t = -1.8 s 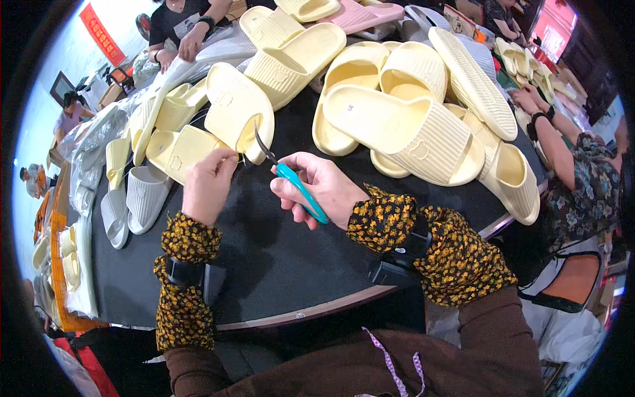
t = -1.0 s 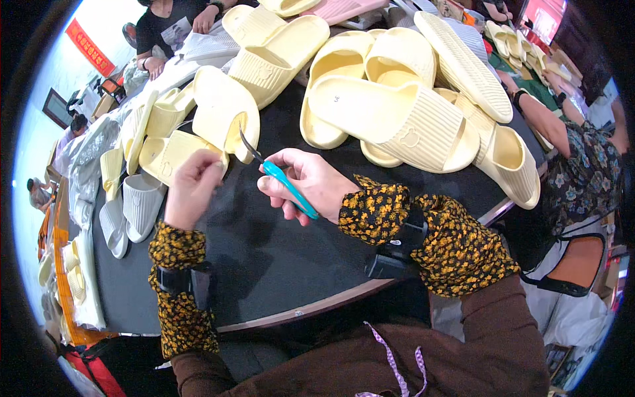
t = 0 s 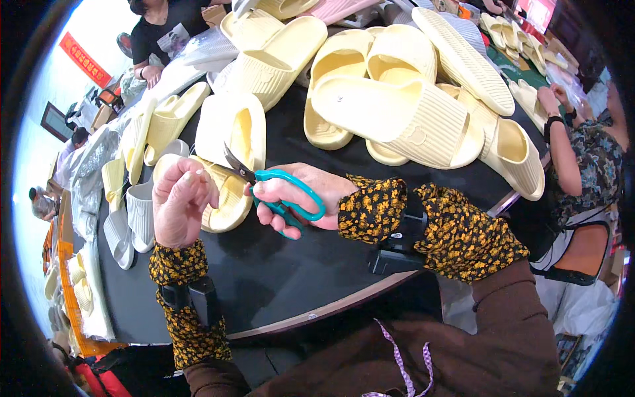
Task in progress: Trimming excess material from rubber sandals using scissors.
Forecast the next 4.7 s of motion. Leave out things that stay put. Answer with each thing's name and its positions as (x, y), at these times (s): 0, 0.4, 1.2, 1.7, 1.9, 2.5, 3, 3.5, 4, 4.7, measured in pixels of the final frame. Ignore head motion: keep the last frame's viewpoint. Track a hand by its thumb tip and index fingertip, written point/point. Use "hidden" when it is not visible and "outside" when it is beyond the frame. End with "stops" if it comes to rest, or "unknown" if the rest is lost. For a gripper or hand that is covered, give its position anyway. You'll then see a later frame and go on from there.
teal-handled scissors: (268, 185) (279, 179) (287, 177) (288, 178) (282, 175) (283, 173) (282, 162) (280, 182) stops
pale yellow ribbed sandal: (230, 134) (244, 132) (244, 132) (244, 132) (244, 132) (244, 132) (231, 120) (164, 127) (170, 125) (181, 122)
pale yellow ribbed sandal: (222, 198) (209, 190) (209, 190) (209, 190) (209, 190) (209, 190) (233, 191) (212, 172) (216, 172) (224, 174)
thin tie string: (210, 171) (188, 263) (183, 345) (166, 374) hidden hidden hidden hidden hidden hidden
left hand: (188, 172)/(202, 173) (164, 159)/(176, 163) (175, 352)/(183, 356) (173, 354)/(168, 349) (147, 314)/(142, 304) (213, 154)/(202, 138) (212, 166)/(219, 152) (182, 172)/(171, 150) (186, 175)/(171, 151) (196, 179)/(181, 151)
right hand: (255, 188)/(255, 203) (265, 183)/(270, 197) (271, 174)/(266, 180) (276, 178)/(274, 181) (271, 181)/(270, 181) (269, 178)/(267, 176) (273, 176)/(271, 159) (276, 200)/(277, 168) (281, 205)/(281, 172) (282, 197)/(281, 170)

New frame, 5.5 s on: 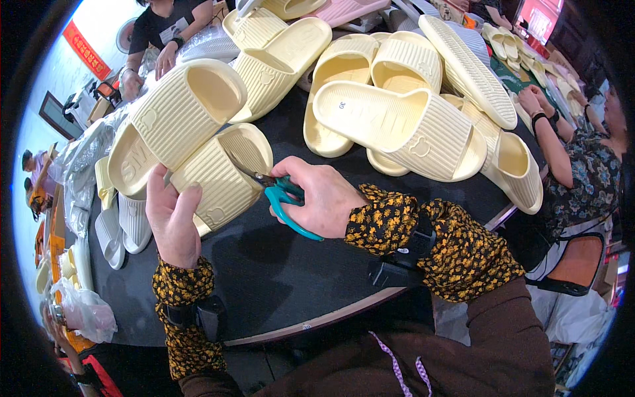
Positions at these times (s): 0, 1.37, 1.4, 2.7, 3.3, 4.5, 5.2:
teal-handled scissors: (278, 192) (282, 171) (282, 171) (287, 159) (315, 138) (350, 95) (305, 142)
pale yellow ribbed sandal: (177, 121) (205, 118) (205, 118) (221, 117) (202, 120) (254, 172) (231, 214)
pale yellow ribbed sandal: (218, 179) (233, 194) (232, 194) (240, 198) (223, 201) (212, 270) (214, 280)
left hand: (191, 187)/(173, 154) (205, 195)/(197, 160) (206, 195)/(198, 160) (215, 199)/(205, 161) (204, 196)/(198, 157) (197, 291)/(206, 283) (210, 306)/(173, 251)
right hand: (275, 205)/(279, 176) (279, 185)/(283, 156) (279, 184)/(283, 156) (277, 174)/(287, 141) (294, 145)/(303, 118) (332, 98)/(337, 79) (290, 159)/(290, 136)

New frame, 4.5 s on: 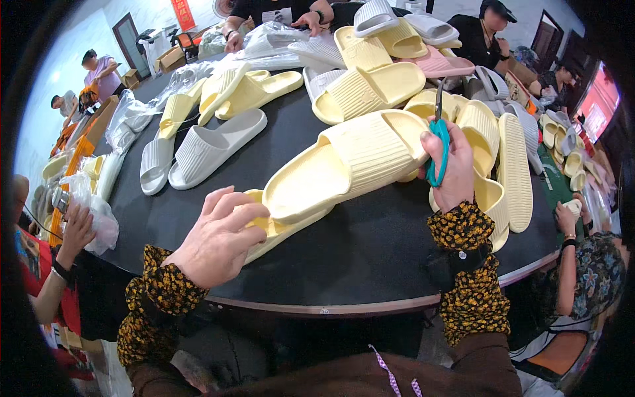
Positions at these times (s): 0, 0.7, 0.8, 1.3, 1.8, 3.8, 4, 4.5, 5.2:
teal-handled scissors: (438, 137) (390, 159) (382, 166) (406, 144) (432, 150) (399, 159) (392, 159) (375, 175) (350, 208)
pale yellow ribbed sandal: (347, 164) (317, 187) (316, 188) (335, 100) (458, 86) (453, 92) stops
pale yellow ribbed sandal: (278, 226) (259, 242) (258, 231) (313, 149) (444, 109) stops
pale yellow ribbed sandal: (222, 89) (222, 89) (222, 89) (222, 89) (222, 89) (233, 91) (230, 90) (315, 110) (333, 119)
pale yellow ribbed sandal: (179, 111) (179, 111) (179, 111) (179, 111) (179, 111) (195, 114) (191, 116) (275, 158) (281, 140)
thin tie string: hidden hidden hidden hidden hidden (214, 111) (212, 107) (303, 123) (305, 156)
left hand: (246, 242)/(262, 237) (240, 265)/(229, 201) (236, 265)/(226, 203) (260, 175)/(264, 141) (434, 101)/(418, 88) (215, 127)/(213, 126) (219, 117)/(216, 120) (299, 115)/(304, 121) (303, 177)/(310, 181)
right hand: (426, 133)/(430, 122) (376, 167)/(377, 150) (369, 169)/(370, 152) (394, 148)/(396, 129) (424, 142)/(422, 128) (386, 158)/(387, 146) (382, 159)/(383, 146) (365, 178)/(358, 159) (342, 223)/(322, 207)

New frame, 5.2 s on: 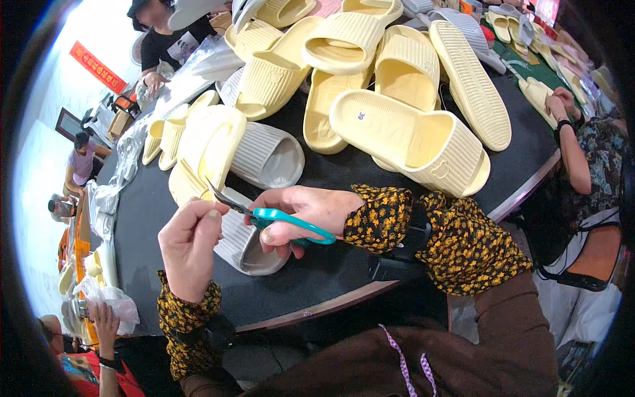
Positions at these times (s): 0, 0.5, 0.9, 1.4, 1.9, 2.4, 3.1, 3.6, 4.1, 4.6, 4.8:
teal-handled scissors: (273, 216) (271, 212) (273, 215) (273, 223) (278, 223) (282, 210) (280, 220) (270, 220) (257, 183) (267, 183) (272, 181)
pale yellow ribbed sandal: (213, 144) (212, 145) (213, 144) (214, 145) (218, 149) (218, 149) (218, 149) (219, 144) (214, 138) (156, 104) (158, 103)
pale yellow ribbed sandal: (189, 185) (188, 187) (189, 187) (190, 189) (194, 193) (194, 193) (194, 193) (186, 185) (178, 176) (170, 167) (186, 180)
thin tie string: (206, 193) (203, 199) (199, 201) (202, 204) (197, 246) (210, 350) hidden hidden hidden hidden hidden
left hand: (213, 213)/(223, 211) (222, 223)/(228, 222) (209, 229)/(215, 229) (217, 231)/(222, 229) (193, 268)/(200, 268) (237, 361)/(241, 360) (211, 336)/(215, 324) (175, 172)/(177, 157) (186, 163)/(184, 157) (138, 177)/(141, 160) (154, 196)/(151, 179)
right hand: (263, 239)/(252, 224) (263, 230)/(253, 220) (265, 236)/(255, 220) (264, 245)/(255, 229) (274, 243)/(264, 230) (269, 222)/(262, 209) (272, 236)/(263, 219) (263, 230)/(250, 215) (252, 190)/(247, 173) (258, 192)/(252, 161) (261, 191)/(260, 155)

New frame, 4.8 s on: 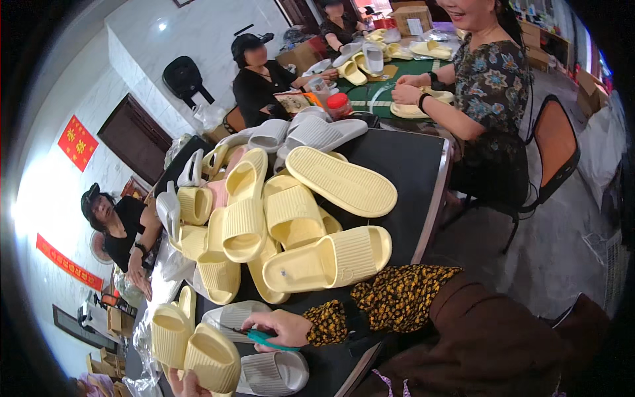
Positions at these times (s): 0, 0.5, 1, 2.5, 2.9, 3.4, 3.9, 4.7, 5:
teal-handled scissors: (260, 337) (257, 324) (273, 338) (265, 342) (258, 333) (257, 328) (257, 320) (263, 289) (266, 276)
pale yellow ribbed sandal: (173, 330) (175, 341) (167, 355) (168, 344) (171, 340) (197, 329) (200, 331) (215, 333) (241, 324)
pale yellow ribbed sandal: (211, 359) (225, 353) (217, 355) (223, 353) (226, 353) (249, 360) (252, 359) (259, 365) (268, 384)
left hand: (197, 376)/(189, 366) (210, 370)/(191, 354) (215, 378)/(188, 366) (227, 379)/(192, 363) (229, 380)/(195, 364) (243, 378)/(211, 355) (251, 378)/(218, 354) (258, 378)/(227, 351) outside/(223, 362)
right hand: (257, 346)/(244, 326) (254, 336)/(236, 313) (278, 347)/(258, 329) (271, 348)/(253, 329) (266, 341)/(245, 320) (263, 338)/(244, 315) (264, 332)/(249, 308) (254, 305)/(250, 279) (259, 290)/(252, 269)

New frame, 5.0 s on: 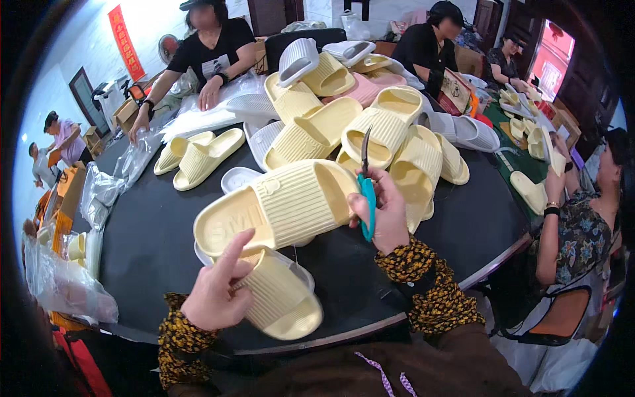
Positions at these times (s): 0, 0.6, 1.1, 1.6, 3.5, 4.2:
teal-handled scissors: (366, 191) (384, 180) (375, 187) (357, 203) (325, 214) (337, 216)
pale yellow ribbed sandal: (280, 206) (305, 223) (296, 228) (294, 232) (227, 223) (239, 195)
pale yellow ribbed sandal: (273, 290) (245, 291) (223, 294) (228, 282) (203, 243) (248, 229)
left hand: (238, 292)/(245, 233) (229, 299)/(237, 285) (239, 331)/(190, 280) (230, 320)/(194, 270) (208, 278)/(204, 257) (232, 235)/(233, 222)
right hand: (349, 196)/(355, 173) (372, 192)/(373, 168) (363, 200)/(366, 173) (344, 215)/(341, 185) (320, 219)/(317, 200) (331, 223)/(326, 198)

